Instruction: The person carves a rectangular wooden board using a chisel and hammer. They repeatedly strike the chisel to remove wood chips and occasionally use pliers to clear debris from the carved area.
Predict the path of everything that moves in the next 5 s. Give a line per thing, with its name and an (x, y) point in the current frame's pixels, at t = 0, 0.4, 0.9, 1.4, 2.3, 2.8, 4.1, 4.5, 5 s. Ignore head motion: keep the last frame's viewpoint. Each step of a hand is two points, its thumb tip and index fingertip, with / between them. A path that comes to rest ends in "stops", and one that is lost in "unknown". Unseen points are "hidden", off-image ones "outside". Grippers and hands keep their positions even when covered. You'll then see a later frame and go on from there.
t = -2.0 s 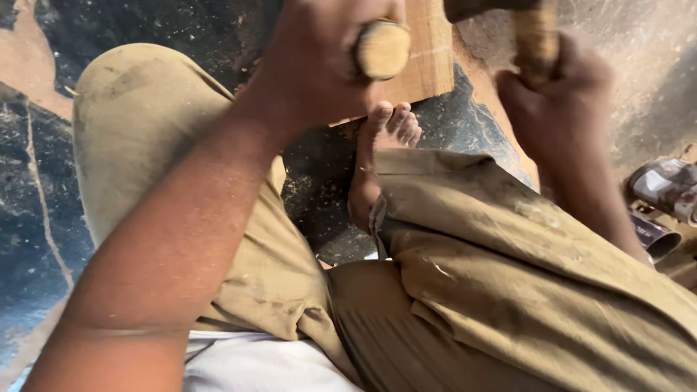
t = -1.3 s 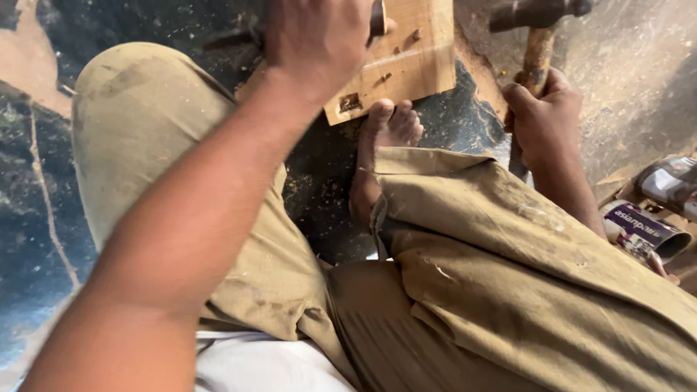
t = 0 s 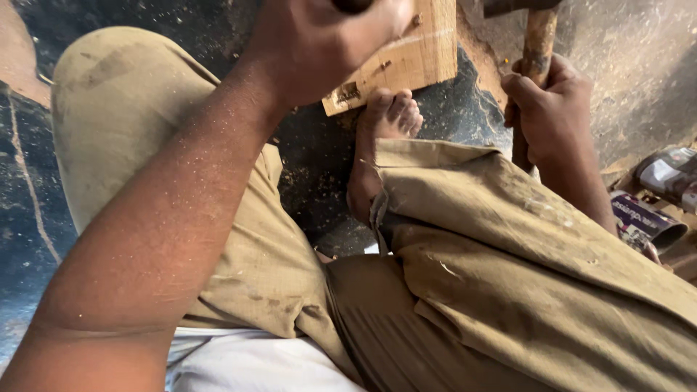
wooden-handled chisel: (348, 13) (374, 47) (374, 76) (367, 64) (361, 62) (337, 20) (388, 67) (375, 83) (339, 26)
ball-peen hammer with wooden handle: (535, 63) (561, 58) (531, 86) (541, 21) (496, 60) (578, 51) (587, 57) (484, 73) (542, 67)
left hand: (391, 22)/(390, 28) (388, 73)/(392, 60) (403, 102)/(404, 78) (385, 87)/(388, 70) (381, 83)/(378, 68) outside (402, 90)/(403, 75) (388, 99)/(397, 82) (356, 39)/(344, 33)
right hand: (507, 80)/(514, 76) (526, 71)/(535, 59) (524, 88)/(537, 97) (530, 40)/(546, 40) (514, 61)/(521, 54) (541, 74)/(565, 76) (516, 74)/(523, 71) (528, 73)/(535, 64) (529, 90)/(535, 72)

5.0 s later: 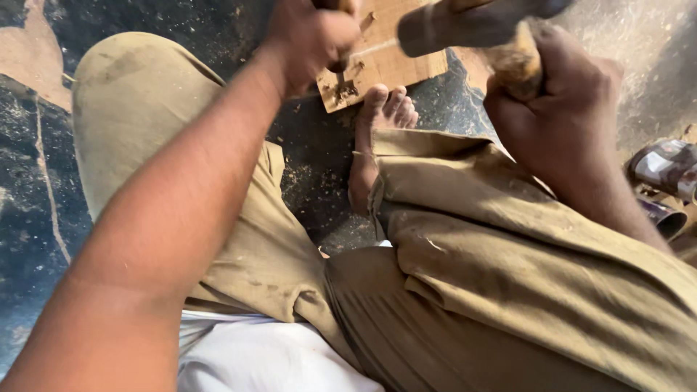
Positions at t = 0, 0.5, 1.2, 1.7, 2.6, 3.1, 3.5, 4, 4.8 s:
wooden-handled chisel: (339, 33) (352, 44) (362, 84) (362, 73) (355, 67) (320, 43) (300, 47) (288, 42) (307, 33)
ball-peen hammer with wooden handle: (518, 60) (534, 65) (474, 68) (591, 57) (475, 49) (515, 68) (528, 81) (525, 82) (510, 86)
left hand: (354, 45)/(343, 39) (363, 63)/(369, 48) (380, 99)/(394, 72) (380, 92)/(375, 78) (373, 88)/(371, 66) (328, 18)/(327, 4) (349, 66)/(352, 60) (352, 42)/(336, 25) (366, 32)/(352, 25)
right hand: (509, 82)/(513, 65) (512, 86)/(529, 85) (492, 72)/(498, 71) (484, 60)/(487, 81) (480, 70)/(492, 65) (491, 92)/(507, 85) (498, 106)/(510, 100) (496, 106)/(507, 104) (486, 111)/(496, 112)

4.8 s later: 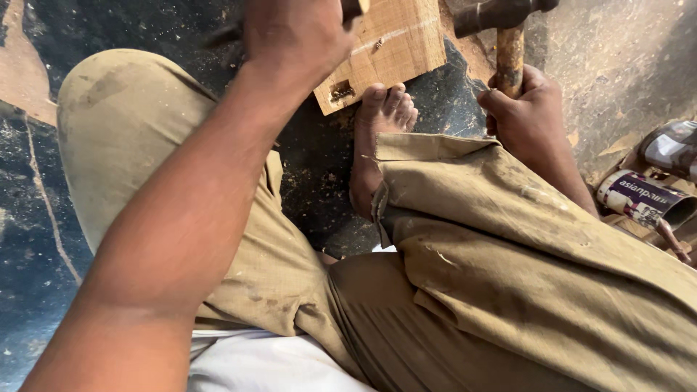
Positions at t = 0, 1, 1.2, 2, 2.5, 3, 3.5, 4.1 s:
wooden-handled chisel: (285, 22) (364, 62) (361, 61) (378, 79) (361, 71) (328, 33) (375, 140) (371, 140)
ball-peen hammer with wooden handle: (509, 63) (630, 69) (602, 57) (615, 55) (484, 74) (544, 57) (538, 53) (537, 80)
left hand: (348, 16)/(333, 9) (389, 83)/(376, 65) (382, 85)/(372, 65) (394, 104)/(387, 85) (385, 90)/(393, 72) outside (408, 154)/(403, 171) (408, 176)/(403, 171)
right hand: (484, 93)/(495, 93) (571, 72)/(591, 59) (539, 80)/(556, 82) (558, 75)/(556, 94) (513, 77)/(523, 79) (513, 87)/(526, 87) (508, 93)/(516, 90) (505, 109)/(516, 108)

